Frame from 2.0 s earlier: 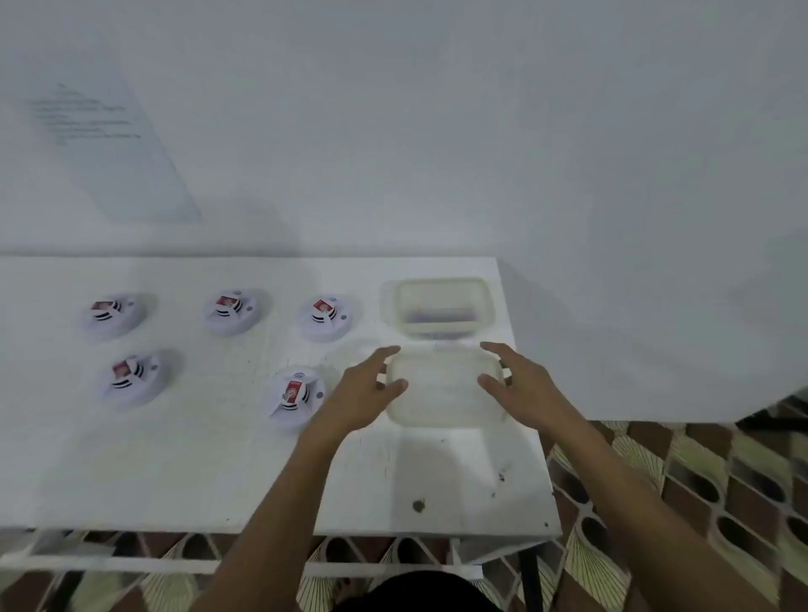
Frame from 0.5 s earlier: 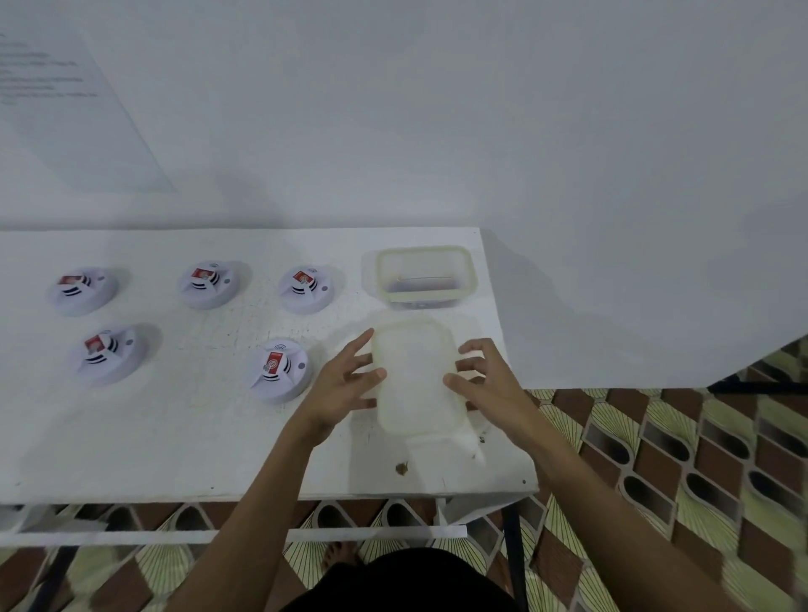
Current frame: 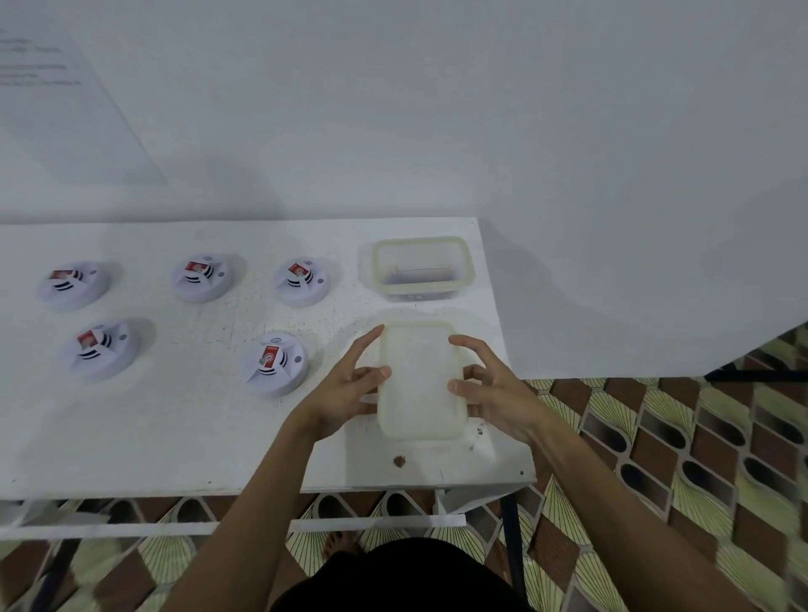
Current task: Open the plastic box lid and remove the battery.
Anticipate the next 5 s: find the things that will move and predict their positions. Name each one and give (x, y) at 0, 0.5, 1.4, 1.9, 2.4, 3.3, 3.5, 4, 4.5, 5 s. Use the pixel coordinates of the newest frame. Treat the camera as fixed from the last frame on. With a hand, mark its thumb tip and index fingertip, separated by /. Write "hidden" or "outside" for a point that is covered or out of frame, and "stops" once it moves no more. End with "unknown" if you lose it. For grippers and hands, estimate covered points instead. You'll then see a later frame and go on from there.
translucent lid with green rim: (420, 380) (419, 381) (424, 364) (427, 299) (420, 186) (416, 231) stops
translucent lid with green rim: (422, 262) (422, 262) (422, 262) (422, 262) (422, 262) (422, 262) (420, 263) (420, 281) stops
clear plastic box of batteries: (422, 278) (422, 278) (422, 278) (422, 278) (422, 278) (422, 278) (421, 277) (420, 294) stops
left hand: (391, 367)/(385, 328) (394, 363)/(393, 327) (382, 363)/(372, 334) (374, 303)/(369, 269) (384, 192)/(376, 170) (371, 228)/(370, 222) (381, 255)/(380, 242) (380, 281)/(380, 255) (380, 274)/(378, 254) (390, 276)/(379, 249)
right hand: (447, 388)/(446, 343) (440, 388)/(444, 342) (473, 349)/(476, 324) (482, 290)/(479, 271) (458, 185)/(460, 172) (455, 224)/(455, 216) (457, 248)/(455, 230) (464, 283)/(459, 256) (460, 279)/(453, 251) (446, 274)/(447, 241)

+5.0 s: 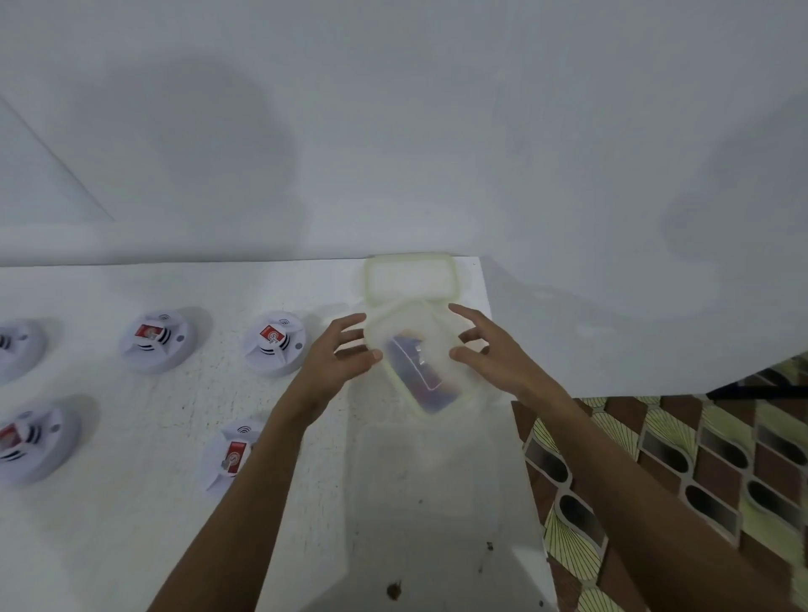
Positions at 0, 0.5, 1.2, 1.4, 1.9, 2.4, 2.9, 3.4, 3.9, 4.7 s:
translucent lid with green rim: (420, 356) (413, 362) (411, 364) (410, 364) (415, 348) (417, 343) (415, 263) (411, 278) stops
clear plastic box of batteries: (420, 363) (414, 367) (412, 369) (411, 369) (415, 357) (418, 353) (414, 343) stops
left hand: (382, 352)/(368, 315) (383, 351)/(374, 315) (387, 350)/(376, 313) (388, 345)/(383, 290) (373, 336)/(361, 301) (374, 349)/(362, 313) (370, 270)/(355, 236) (378, 285)/(362, 259) (367, 341)/(365, 309) (363, 446)/(361, 419)
right hand: (448, 345)/(448, 304) (442, 361)/(442, 324) (436, 368)/(440, 323) (423, 402)/(440, 327) (461, 331)/(469, 295) (464, 340)/(463, 309) (458, 259)/(459, 234) (447, 278)/(448, 257) (463, 333)/(455, 306) (478, 445)/(479, 401)

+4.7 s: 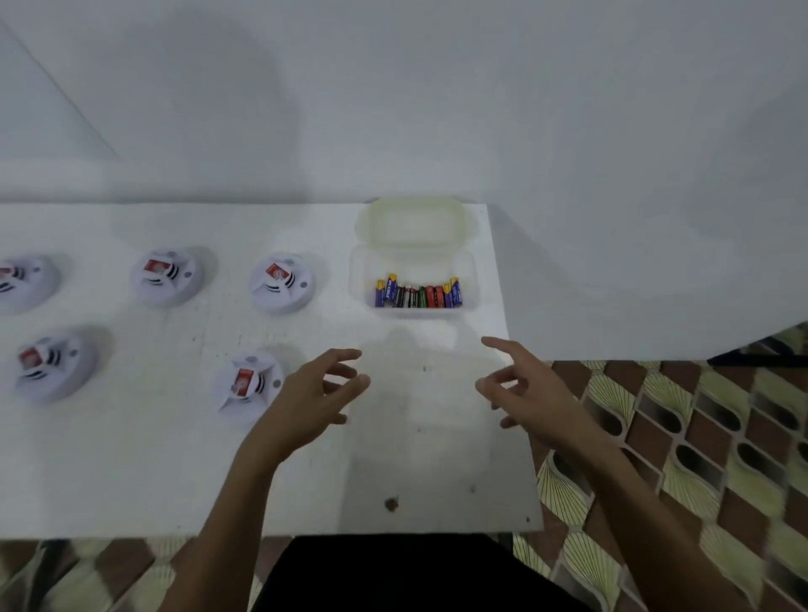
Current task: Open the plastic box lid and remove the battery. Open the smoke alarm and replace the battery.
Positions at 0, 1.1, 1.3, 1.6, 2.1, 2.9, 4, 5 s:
white round smoke alarm: (249, 386) (233, 394) (237, 391) (235, 390) (192, 370) (177, 344) (158, 345) (133, 332)
white mounting plate: hidden hidden hidden hidden (211, 367) (182, 341) (176, 341) (266, 362)
left hand: (365, 375)/(363, 352) (256, 410)/(243, 347) (247, 437)/(246, 353) (247, 423)/(245, 349) (229, 413)/(215, 312) (222, 392)/(168, 261) (199, 389)/(173, 291) (175, 380)/(144, 289)
right hand: (476, 378)/(479, 337) (312, 333)/(303, 315) (277, 364)/(269, 354) (275, 376)/(271, 363) (229, 353)/(224, 336) (187, 357)/(233, 310) (158, 374)/(220, 309) (276, 366)/(263, 342)

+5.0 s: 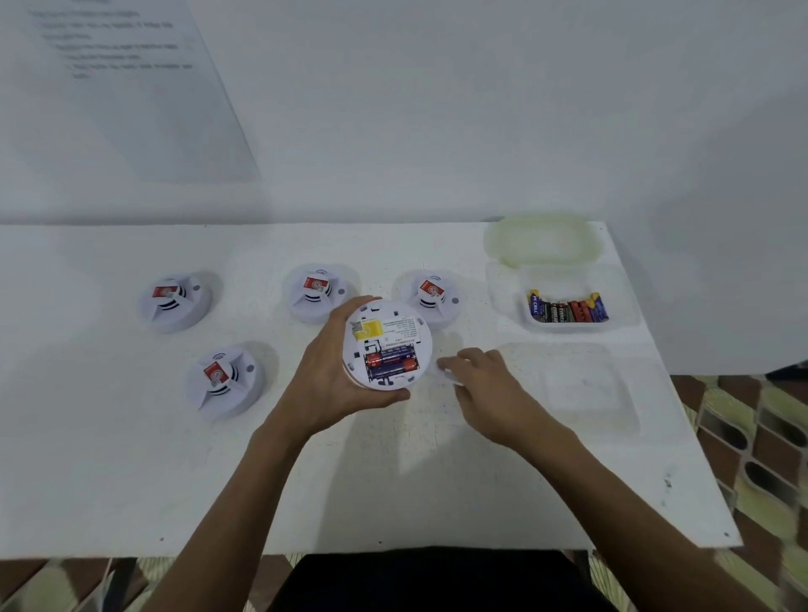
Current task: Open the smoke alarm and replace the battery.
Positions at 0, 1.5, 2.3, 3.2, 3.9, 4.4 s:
white round smoke alarm: (388, 344) (409, 327) (419, 327) (418, 341) (421, 347) (423, 345)
white mounting plate: (452, 375) (452, 395) stops
dark blue and red battery: (394, 368) (414, 349) (477, 337) (559, 407) stops
dark blue and red battery: (390, 356) (412, 338) (422, 339) (421, 351) (430, 359) (444, 352)
left hand: (410, 392)/(380, 303) (436, 351)/(396, 281) (446, 356)/(405, 291) (445, 373)/(410, 294) (450, 393)/(424, 302) (445, 393)/(418, 304)
right hand: (459, 379)/(437, 355) (425, 337)/(436, 333) (487, 330)/(493, 327) (562, 370)/(560, 375) (425, 359)/(410, 359) (434, 358)/(430, 351)

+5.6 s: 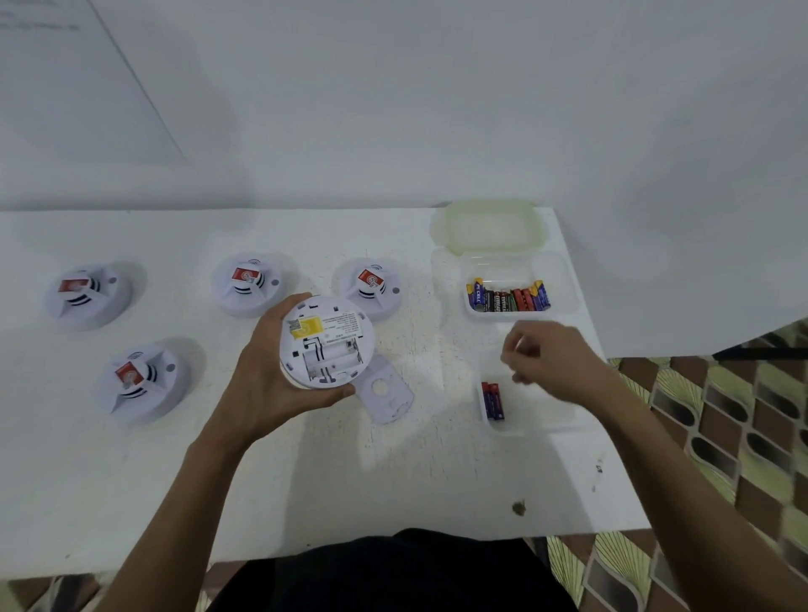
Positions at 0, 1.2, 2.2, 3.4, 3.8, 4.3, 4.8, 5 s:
white round smoke alarm: (327, 342) (311, 340) (314, 335) (321, 328) (317, 326) (311, 325) (315, 324) (310, 318)
blue and yellow battery: (480, 293) (481, 293) hidden (324, 339) (320, 336) (315, 335) (321, 335) (317, 329)
blue and yellow battery: (472, 297) (472, 297) (472, 297) (472, 297) (475, 292) (457, 257) (337, 341) (325, 341)
left hand: (350, 389)/(316, 295) (338, 382)/(306, 294) (339, 362)/(308, 281) (346, 368)/(313, 277) (341, 361)/(310, 275) (338, 360)/(303, 275) (339, 352)/(315, 280) (324, 343)/(304, 284)
right hand: (506, 355)/(508, 359) (478, 295)/(482, 284) (333, 347)/(321, 335) (480, 256)/(468, 254) (474, 304)/(464, 289) (462, 254)/(476, 248) (345, 336)/(360, 336) (333, 340)/(347, 332)

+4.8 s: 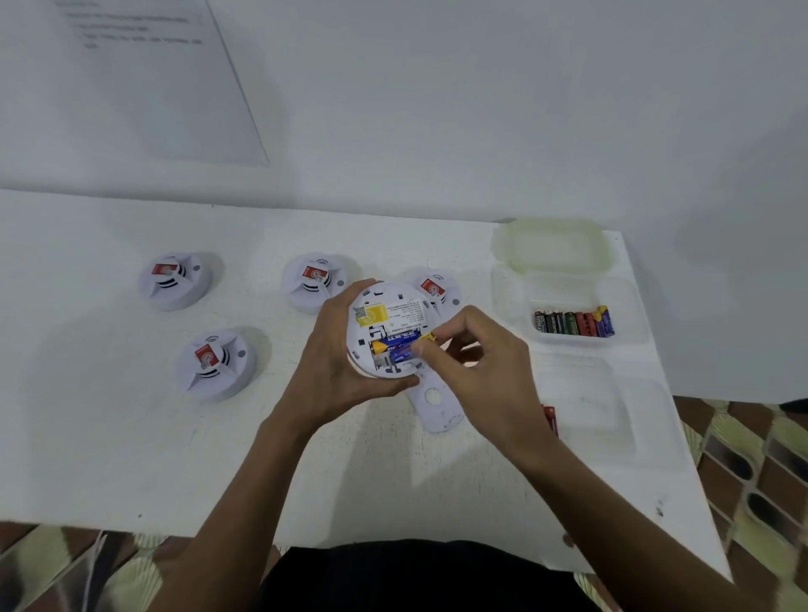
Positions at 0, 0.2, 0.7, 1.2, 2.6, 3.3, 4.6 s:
white round smoke alarm: (390, 329) (387, 323) (387, 315) (368, 330) (369, 343) (375, 342) (376, 333)
white mounting plate: (434, 399) (434, 399) (434, 399) (429, 395) (373, 342) (375, 339) (375, 334)
blue and yellow battery: (396, 341) (393, 335) (391, 327) (372, 340) hidden hidden hidden
blue and yellow battery: (412, 348) (401, 347) (395, 340) (375, 354) hidden hidden hidden
left hand: (413, 360)/(392, 287) (402, 349)/(381, 290) (408, 344)/(385, 280) (390, 362)/(358, 289) (383, 376)/(366, 304) (380, 375)/(362, 312) (384, 362)/(361, 279)
right hand: (418, 344)/(433, 346) (407, 347)/(420, 341) (422, 337)/(421, 325) (416, 394)/(445, 377) (348, 364)/(378, 333) (355, 356)/(373, 323) (351, 342)/(371, 306)

